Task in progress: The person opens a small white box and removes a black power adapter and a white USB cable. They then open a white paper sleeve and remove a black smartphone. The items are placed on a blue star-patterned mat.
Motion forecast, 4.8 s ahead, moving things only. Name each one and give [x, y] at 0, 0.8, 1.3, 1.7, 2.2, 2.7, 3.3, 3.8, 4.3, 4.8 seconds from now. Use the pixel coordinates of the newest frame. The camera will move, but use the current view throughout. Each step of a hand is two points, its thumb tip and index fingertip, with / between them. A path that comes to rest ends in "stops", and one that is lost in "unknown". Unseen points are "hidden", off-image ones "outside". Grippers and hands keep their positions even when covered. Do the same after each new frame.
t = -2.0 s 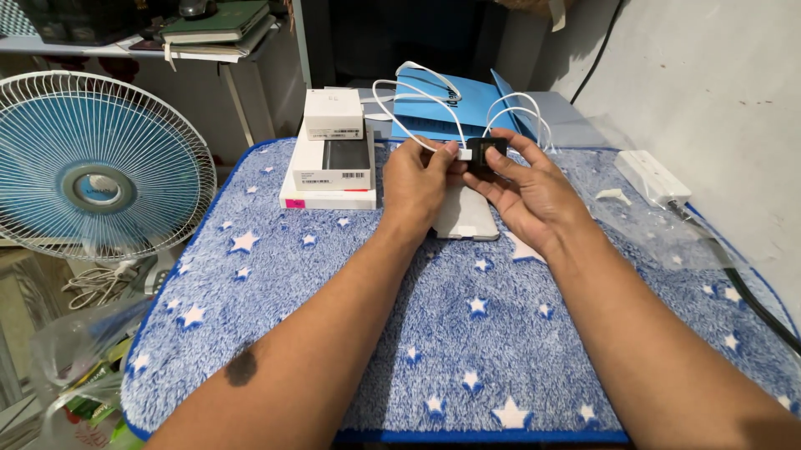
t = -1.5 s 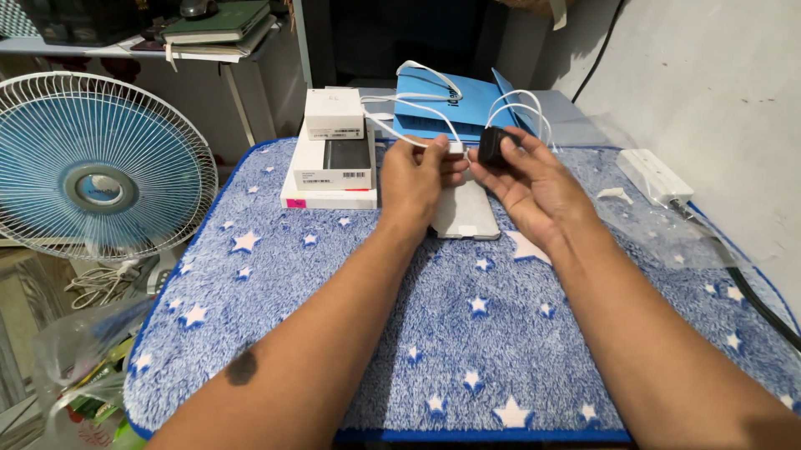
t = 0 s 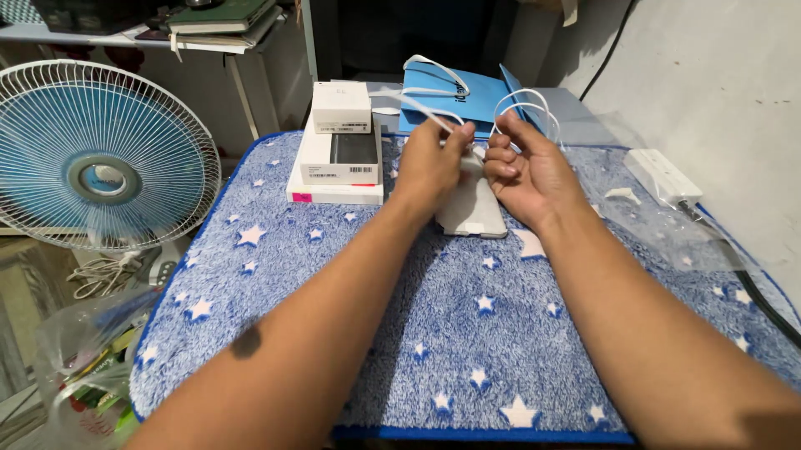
white USB cable: [498, 112] [529, 97] [555, 93] [529, 107] [516, 113] stops
phone in white paper sleeve: [471, 200] [471, 200] [471, 200] [471, 200] [462, 177] [465, 162] [457, 169] [461, 196] [440, 174] [471, 149]
left hand: [469, 128]/[464, 143] [469, 124]/[447, 117] [525, 168]/[501, 157] [511, 137]/[508, 130] [535, 203]/[535, 195] [518, 211]/[475, 176] [510, 223]/[452, 178] [475, 178]/[475, 186] [452, 162]/[456, 175] [510, 184]/[454, 147]
right hand: [513, 112]/[504, 123] [484, 126]/[494, 155] [444, 156]/[451, 154] [552, 178]/[550, 179] [588, 227]/[591, 225] [589, 229]/[594, 226] [591, 246]/[601, 240] [561, 180]/[565, 178] [474, 165]/[467, 154] [505, 139]/[471, 140]

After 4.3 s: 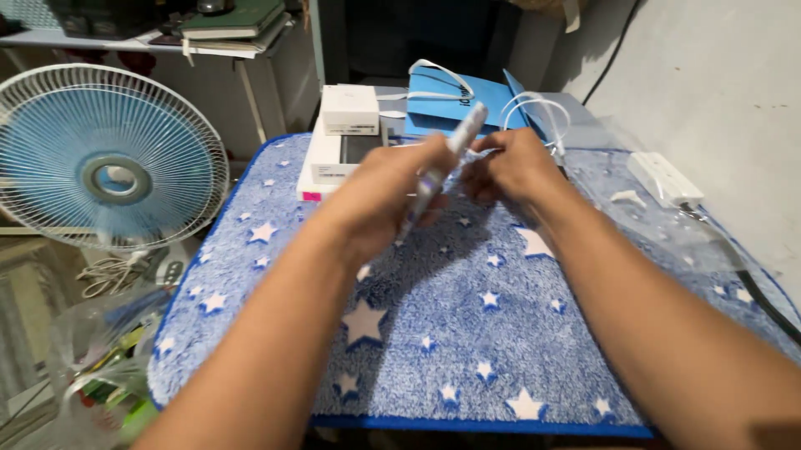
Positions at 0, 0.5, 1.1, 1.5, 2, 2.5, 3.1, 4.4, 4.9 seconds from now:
phone in white paper sleeve: [443, 169] [473, 147] [473, 147] [474, 140] [457, 123] [442, 133] [425, 80] [451, 118] [420, 82]
clear phone case: hidden hidden hidden hidden [493, 156] [522, 151] [456, 136] [546, 174] [488, 139]
left hand: [454, 160]/[457, 174] [511, 182]/[456, 147] [510, 183]/[448, 142] [508, 179]/[451, 135] [495, 158]/[432, 126] [474, 168]/[424, 142] [458, 133]/[388, 79] [479, 165]/[420, 121] [452, 135]/[386, 87]
right hand: [475, 165]/[468, 154] [506, 140]/[472, 140] [500, 143]/[470, 145] [502, 147]/[470, 149] [496, 151]/[473, 151] [535, 154]/[528, 147] [443, 151]/[446, 151] [561, 185]/[560, 187] [502, 138]/[505, 140]

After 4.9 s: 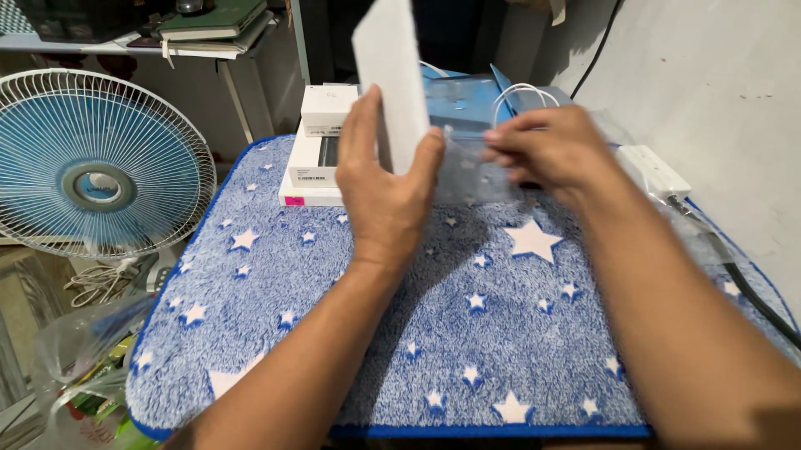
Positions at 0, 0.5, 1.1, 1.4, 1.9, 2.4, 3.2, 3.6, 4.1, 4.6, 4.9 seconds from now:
phone in white paper sleeve: [392, 87] [352, 86] [499, 131] [508, 151] [506, 152] [506, 138] [551, 143] [481, 144] [489, 138] stops
clear phone case: [471, 141] [422, 171] [400, 167] [400, 167] [400, 167] [400, 167] [400, 167] [400, 167] [402, 139] stops
left hand: [437, 137]/[370, 90] [403, 131]/[335, 89] [546, 179]/[475, 113] [483, 154]/[465, 132] [478, 166]/[473, 143] [464, 146]/[461, 132] [497, 153]/[504, 152] [457, 135]/[462, 141] [459, 149]/[458, 130] [461, 148]/[461, 130] [460, 149]/[463, 135]
right hand: [492, 138]/[495, 140] [426, 171]/[437, 174] [538, 134]/[498, 133] [547, 154]/[513, 151] [546, 154]/[517, 148] [530, 166]/[509, 155] [562, 150]/[507, 162] [542, 150]/[487, 155] [522, 163]/[494, 149] stops

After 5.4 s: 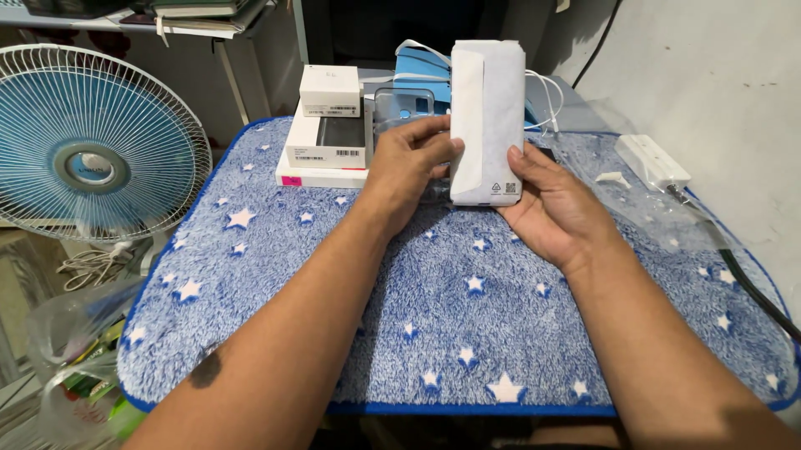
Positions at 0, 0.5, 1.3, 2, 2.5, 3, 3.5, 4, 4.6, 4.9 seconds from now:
phone in white paper sleeve: [487, 122] [481, 125] [468, 121] [486, 101] [464, 111] [466, 112] stops
left hand: [458, 144]/[456, 123] [455, 146]/[453, 125] [446, 136]/[443, 116] [447, 115]/[451, 115] [431, 125]/[438, 114] [432, 127]/[437, 116] [435, 129]/[439, 118] stops
right hand: [517, 146]/[490, 136] [513, 148]/[488, 140] [454, 168]/[487, 127] [528, 118]/[486, 106] [502, 137]/[470, 118] [502, 139]/[473, 125] [501, 143]/[474, 126] [503, 142]/[477, 124] [504, 141]/[479, 125] [510, 134]/[479, 127]

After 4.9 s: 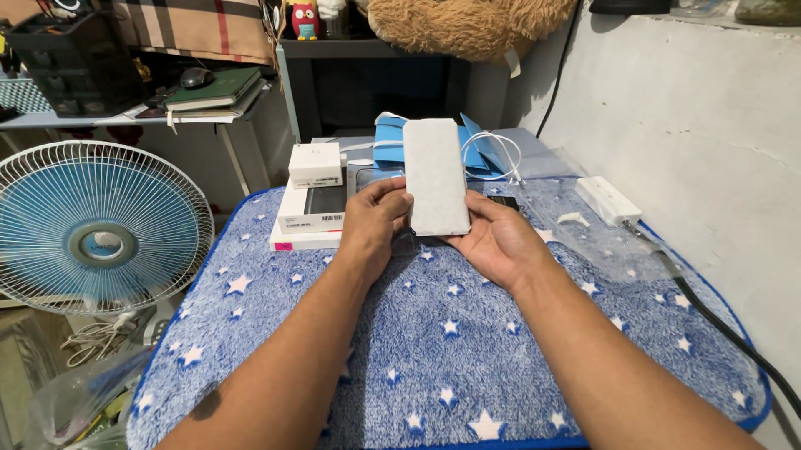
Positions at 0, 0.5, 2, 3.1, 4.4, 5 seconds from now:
right hand: [469, 192]/[444, 187] [470, 192]/[446, 186] [458, 189]/[430, 198] [460, 208]/[452, 191] stops

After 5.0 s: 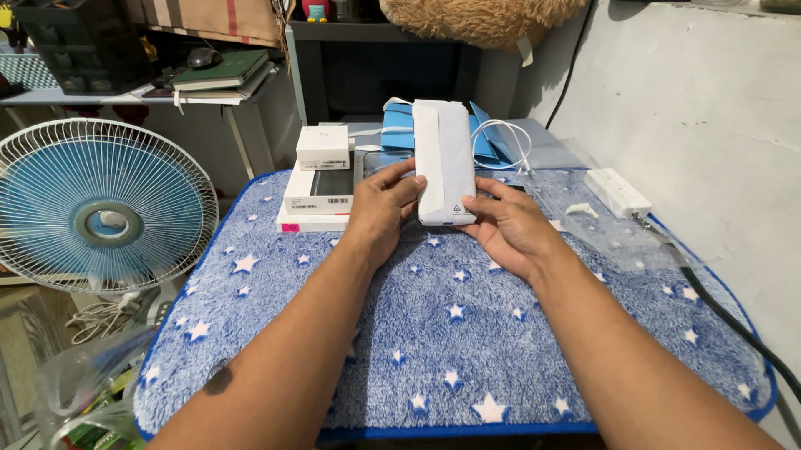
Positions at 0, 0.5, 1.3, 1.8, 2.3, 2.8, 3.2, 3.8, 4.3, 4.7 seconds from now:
phone in white paper sleeve: [444, 162] [448, 141] [458, 139] [445, 167] [445, 168] [447, 166] [450, 111] [464, 172] stops
left hand: [421, 177]/[421, 163] [426, 162]/[426, 145] [414, 133]/[402, 127] [424, 182]/[422, 175] [424, 183]/[423, 175] [426, 180]/[421, 170] [469, 149]/[465, 156] [431, 177]/[420, 157] [453, 214]/[438, 192] [454, 220]/[436, 192]
right hand: [468, 195]/[460, 181] [478, 174]/[468, 159] [487, 140]/[455, 137] [470, 173]/[453, 166] [471, 175]/[455, 165] [472, 174]/[458, 164] [479, 146]/[459, 135] [479, 173]/[461, 160] [484, 175]/[469, 160] [485, 176]/[470, 162]

